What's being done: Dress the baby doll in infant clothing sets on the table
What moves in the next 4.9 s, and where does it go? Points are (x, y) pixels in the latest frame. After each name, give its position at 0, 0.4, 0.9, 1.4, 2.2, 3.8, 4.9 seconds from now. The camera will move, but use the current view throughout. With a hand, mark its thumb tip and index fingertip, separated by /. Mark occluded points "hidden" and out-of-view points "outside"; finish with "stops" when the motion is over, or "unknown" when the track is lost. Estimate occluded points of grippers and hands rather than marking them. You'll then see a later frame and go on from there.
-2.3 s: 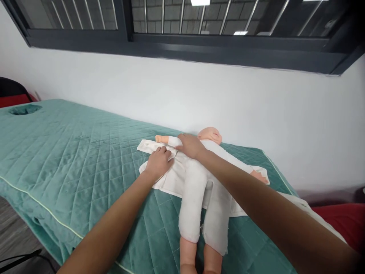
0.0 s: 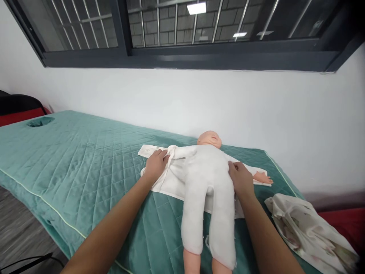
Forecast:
baby doll with white cloth body: (209, 172) (207, 170) (196, 170) (200, 177) (198, 175) (192, 160) (190, 163)
white printed baby shirt: (173, 175) (171, 175) (226, 194) (224, 198) (187, 164) (226, 201) (243, 186)
left hand: (168, 155)/(169, 153) (175, 149)/(174, 153) (192, 142)/(190, 146) (200, 158)/(200, 156) (178, 191)/(185, 191) (238, 164)/(241, 162) (232, 174)/(230, 170)
right hand: (230, 163)/(229, 167) (228, 160)/(228, 166) (217, 160)/(216, 166) (212, 164)/(213, 168) (213, 165)/(213, 167) (215, 168)/(207, 161) (280, 166)/(269, 170)

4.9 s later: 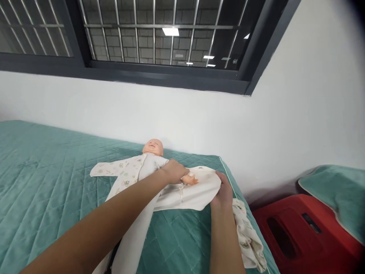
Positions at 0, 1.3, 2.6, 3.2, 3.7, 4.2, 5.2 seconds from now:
baby doll with white cloth body: (147, 174) (143, 190) (123, 196) stops
white printed baby shirt: (188, 192) (163, 185) (148, 183) (142, 182) (148, 181) (143, 181) (114, 178)
left hand: (183, 181)/(183, 176) (163, 161)/(162, 161) (152, 152)/(156, 150) (121, 166)/(125, 168) (125, 164)/(125, 171) (121, 170)/(121, 176) (90, 180)/(94, 191)
right hand: (214, 170)/(208, 174) (161, 177)/(163, 163) (150, 176)/(149, 169) (173, 174)/(175, 173) (178, 182)/(180, 177) (166, 184)/(165, 185) (178, 188)/(183, 185)

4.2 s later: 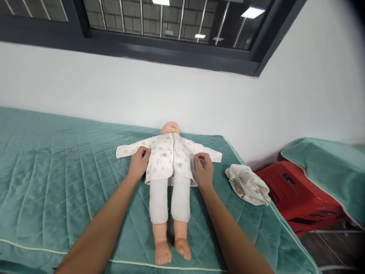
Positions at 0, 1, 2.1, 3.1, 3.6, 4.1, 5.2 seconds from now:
baby doll with white cloth body: (171, 171) (171, 171) (171, 171) (171, 171) (169, 161) (171, 158) (170, 156)
white printed baby shirt: (170, 158) (145, 156) (145, 155) (145, 155) (148, 153) (151, 147) (149, 150)
left hand: (150, 149)/(149, 154) (130, 157)/(133, 168) (140, 173)/(135, 165) (139, 159)/(137, 156) (154, 154)/(156, 157) (156, 147)/(159, 147) unknown
right hand: (196, 157)/(194, 158) (204, 160)/(206, 158) (200, 176)/(201, 169) (195, 160)/(194, 161) (188, 154)/(188, 158) (188, 151)/(187, 147) (206, 148)/(202, 144)

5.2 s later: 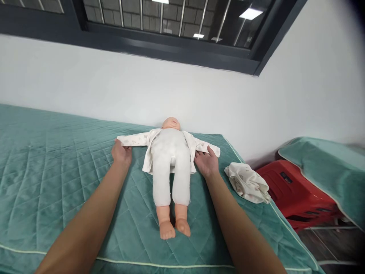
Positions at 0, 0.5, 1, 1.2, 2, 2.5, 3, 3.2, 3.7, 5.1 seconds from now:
white printed baby pants: (248, 182) (248, 182) (248, 182) (248, 182) (248, 182) (248, 182) (245, 179) (244, 183) (230, 189) (179, 193)
right hand: (207, 146)/(204, 142) (207, 143)/(204, 140) (213, 158)/(221, 153) (191, 170)/(195, 159) (201, 168)/(197, 166) (202, 171)/(200, 168) (253, 184)/(253, 175) (257, 180)/(254, 175) (252, 179)/(246, 179) (254, 166)/(247, 173)

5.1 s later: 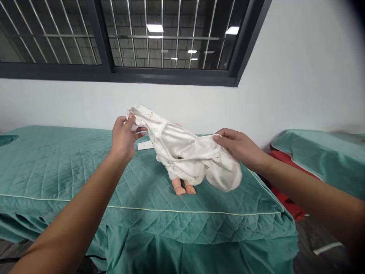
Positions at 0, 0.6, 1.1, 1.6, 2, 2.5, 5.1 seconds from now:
white printed baby pants: (185, 152) (171, 181) (179, 183) (177, 160) (196, 183) (180, 189) (185, 202)
left hand: (136, 112)/(133, 121) (148, 142)/(146, 141) (171, 166)/(174, 166) (166, 119)/(168, 124) (198, 161)/(197, 153) (190, 162)/(193, 162) (199, 186)/(196, 185)
right hand: (213, 135)/(215, 142) (178, 168)/(177, 163) (178, 157)/(181, 155) (192, 131)/(194, 141) (198, 116)/(194, 130) (187, 148)/(181, 153) (196, 185)/(188, 183)

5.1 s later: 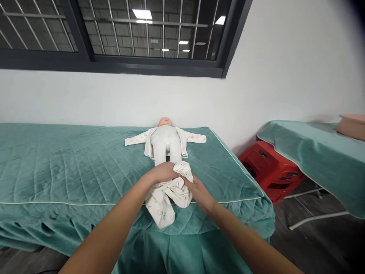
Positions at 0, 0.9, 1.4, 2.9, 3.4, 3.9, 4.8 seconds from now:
white printed baby pants: (170, 193) (169, 166) (168, 166) (165, 157) (167, 156) (163, 157) (173, 180)
left hand: (184, 177)/(182, 176) (180, 144)/(177, 145) (170, 143)/(169, 143) (162, 139)/(164, 138) (166, 143)/(169, 144) (162, 141)/(164, 142) (161, 179)/(162, 172)
right hand: (181, 177)/(175, 176) (186, 157)/(184, 154) (181, 153)/(184, 150) (165, 143)/(162, 141) (168, 138)/(165, 140) (164, 153)/(160, 150) (166, 168)/(164, 164)

